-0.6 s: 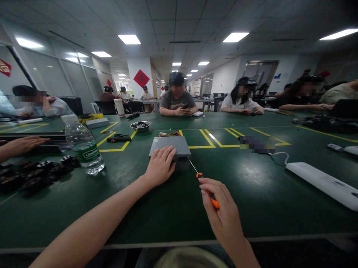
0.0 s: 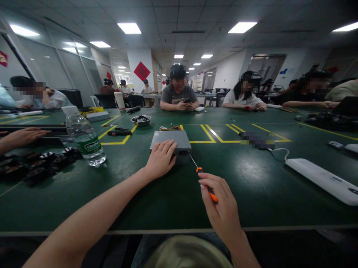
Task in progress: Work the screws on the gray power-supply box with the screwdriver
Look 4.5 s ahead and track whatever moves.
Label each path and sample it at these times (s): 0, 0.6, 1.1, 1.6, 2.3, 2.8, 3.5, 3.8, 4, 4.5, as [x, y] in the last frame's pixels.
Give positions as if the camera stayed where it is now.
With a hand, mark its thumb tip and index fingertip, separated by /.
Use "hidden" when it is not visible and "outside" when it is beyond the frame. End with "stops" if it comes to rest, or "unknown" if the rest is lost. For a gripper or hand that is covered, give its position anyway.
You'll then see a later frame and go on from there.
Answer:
orange and black screwdriver: [200, 172] [201, 173] [200, 171] [202, 171] [202, 169] [202, 169] [202, 170] [201, 169] [200, 169] [197, 165]
right hand: [205, 188]/[200, 185] [206, 184]/[204, 177] [203, 184]/[201, 181] [206, 185]/[203, 178] [207, 185]/[206, 177] [207, 185]/[207, 174] [207, 187]/[203, 176] [208, 187]/[208, 176] [205, 186]/[204, 176] [202, 181]/[198, 181]

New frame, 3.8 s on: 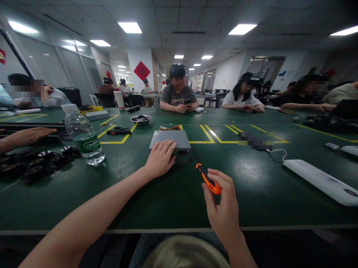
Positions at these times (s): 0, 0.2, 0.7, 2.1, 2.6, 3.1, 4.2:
orange and black screwdriver: [200, 168] [200, 168] [197, 165] [191, 168] [195, 165] [190, 168] [185, 169]
right hand: [207, 186]/[208, 176] [204, 185]/[203, 176] [202, 180]/[198, 181] [194, 192]/[189, 192] [197, 183]/[193, 184] [188, 189]/[187, 188] [185, 193]/[184, 193]

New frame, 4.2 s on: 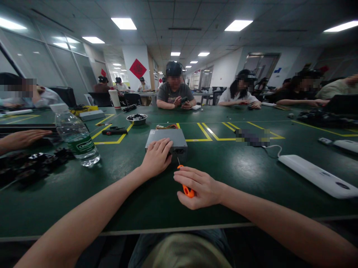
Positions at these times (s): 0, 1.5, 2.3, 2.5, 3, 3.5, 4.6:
orange and black screwdriver: [181, 167] [190, 165] [186, 167] [180, 175] [183, 165] [182, 166] [180, 162]
right hand: [180, 192]/[180, 193] [189, 184]/[187, 183] [191, 173]/[187, 171] [185, 184]/[181, 183] [187, 180]/[183, 178] [186, 180]/[183, 182] [183, 178]/[178, 180]

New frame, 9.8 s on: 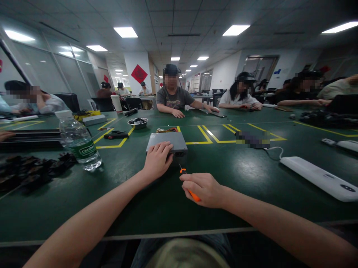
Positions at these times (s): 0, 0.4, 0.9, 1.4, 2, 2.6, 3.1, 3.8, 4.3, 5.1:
orange and black screwdriver: [183, 173] [198, 170] [195, 170] [194, 169] [193, 166] stops
right hand: [186, 188]/[184, 188] [200, 185]/[201, 187] [197, 185]/[198, 187] [197, 184]/[196, 180] [197, 182]/[194, 184] [197, 180]/[196, 183] [196, 181]/[197, 183] [198, 178]/[199, 181] stops

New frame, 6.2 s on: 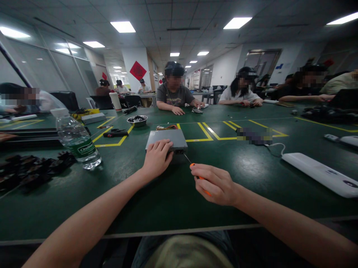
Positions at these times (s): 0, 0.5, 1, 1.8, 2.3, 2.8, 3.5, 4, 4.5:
orange and black screwdriver: [193, 166] [183, 167] [182, 166] [182, 163] [182, 165] stops
right hand: [198, 182]/[195, 186] [189, 184]/[188, 187] [186, 181]/[184, 183] [189, 178]/[185, 179] [184, 180]/[181, 182] [185, 181]/[181, 182] [185, 182]/[181, 183] [181, 189]/[177, 190] [185, 186]/[181, 187]

